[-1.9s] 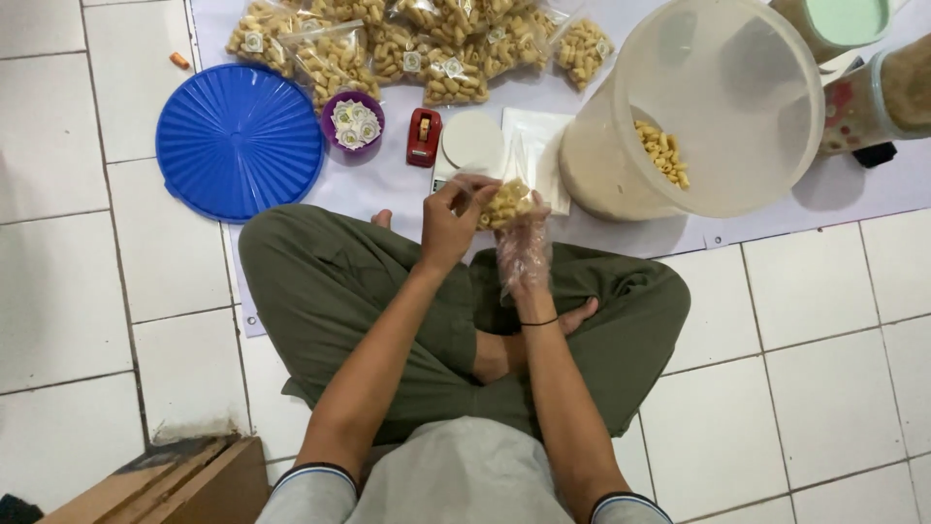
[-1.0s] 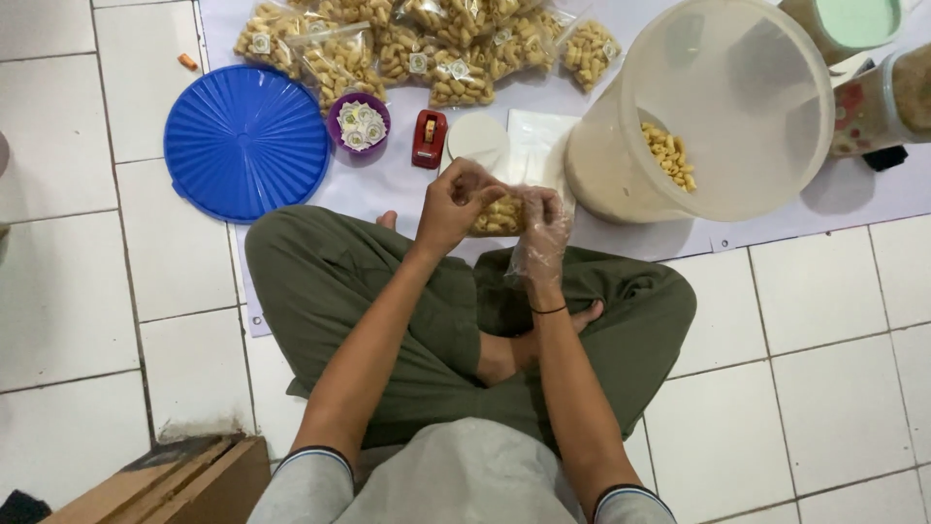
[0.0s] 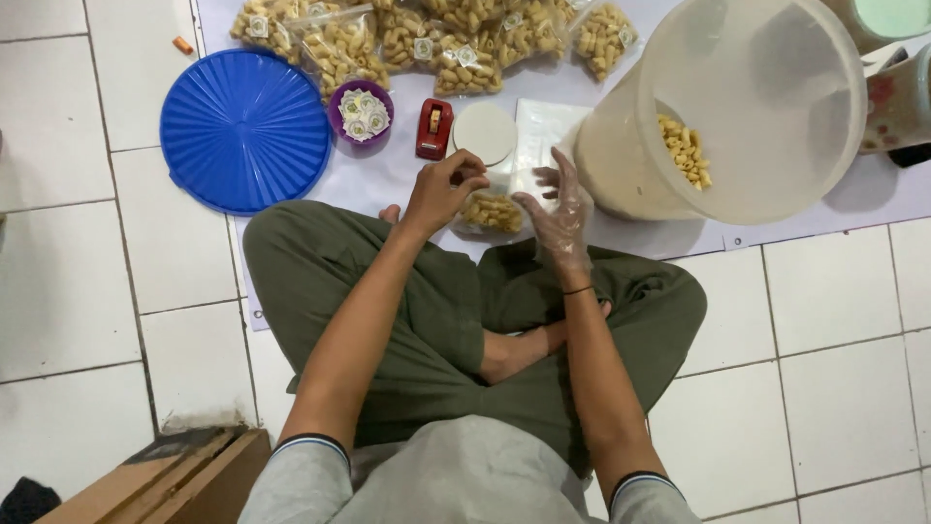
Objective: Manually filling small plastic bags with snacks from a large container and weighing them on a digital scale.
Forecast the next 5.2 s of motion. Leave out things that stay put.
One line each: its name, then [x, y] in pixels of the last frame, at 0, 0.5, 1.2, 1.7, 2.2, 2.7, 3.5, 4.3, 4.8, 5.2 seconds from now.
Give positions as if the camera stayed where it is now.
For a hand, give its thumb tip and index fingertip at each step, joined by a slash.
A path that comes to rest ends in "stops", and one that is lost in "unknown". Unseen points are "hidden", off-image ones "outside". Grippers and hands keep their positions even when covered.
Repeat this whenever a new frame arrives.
left hand: [489, 185]/[483, 173] [481, 196]/[477, 181] [491, 199]/[488, 194] [479, 183]/[470, 167] [481, 182]/[473, 168] [483, 187]/[469, 177] [472, 173]/[474, 168] [477, 179]/[477, 173] [467, 173]/[476, 172] [457, 172]/[470, 176]
right hand: [509, 194]/[556, 149] [546, 182]/[546, 187] [534, 185]/[537, 191] [543, 179]/[540, 189] [530, 184]/[556, 162] [505, 174]/[501, 165] [509, 193]/[521, 166] [524, 184]/[536, 177] [531, 182]/[530, 174] [535, 180]/[535, 177]

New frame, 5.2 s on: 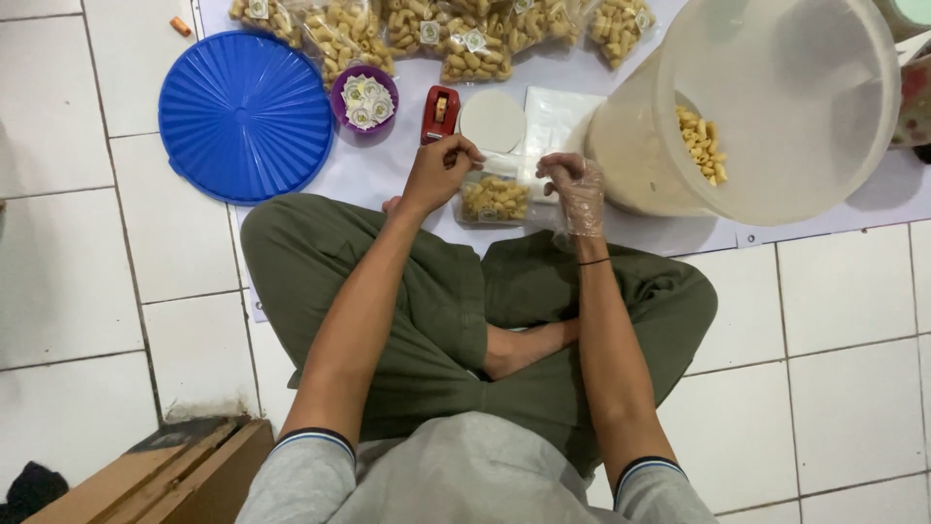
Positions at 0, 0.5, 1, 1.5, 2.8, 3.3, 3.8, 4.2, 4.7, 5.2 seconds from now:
left hand: [465, 155]/[479, 160] [485, 162]/[480, 139] [493, 165]/[493, 161] [473, 160]/[480, 159] [469, 168]/[471, 161] [465, 168]/[470, 170] [481, 174]/[483, 164] [493, 175]/[489, 172] stops
right hand: [546, 164]/[546, 161] [542, 162]/[550, 151] [523, 170]/[536, 149] [536, 169]/[538, 159] [532, 167]/[532, 165] [542, 167]/[538, 166] [524, 172]/[524, 164] [514, 175]/[517, 157] [505, 173]/[509, 173] [505, 173]/[508, 174]

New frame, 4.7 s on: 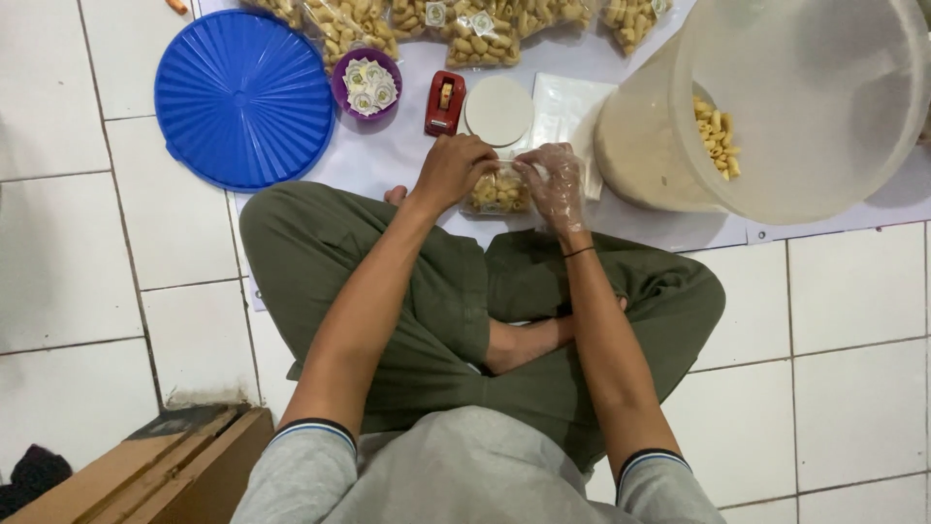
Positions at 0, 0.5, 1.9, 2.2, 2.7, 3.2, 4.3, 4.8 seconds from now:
left hand: [499, 164]/[493, 162] [500, 161]/[493, 160] [444, 108]/[441, 112] [446, 110]/[442, 113] [446, 130]/[444, 133] [448, 132]/[446, 140] [449, 120]/[446, 129] [449, 128]/[446, 134]
right hand: [510, 161]/[514, 161] [510, 162]/[513, 162] [520, 152]/[522, 152] [519, 149]/[522, 151] stops

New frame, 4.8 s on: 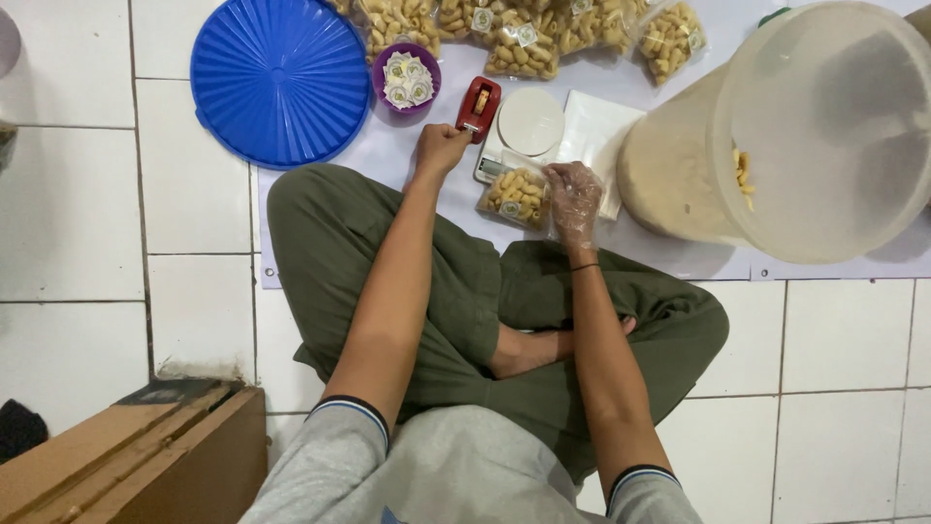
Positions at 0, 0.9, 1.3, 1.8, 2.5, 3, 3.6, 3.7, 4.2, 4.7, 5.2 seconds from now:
left hand: [467, 138]/[464, 144] [479, 156]/[476, 156] [529, 165]/[544, 164] [521, 165]/[543, 168] [532, 159]/[539, 162] [526, 148]/[551, 132] [526, 160]/[535, 163] [528, 159]/[536, 163] [534, 170]/[537, 162] [534, 171]/[536, 145] [532, 169]/[535, 162]

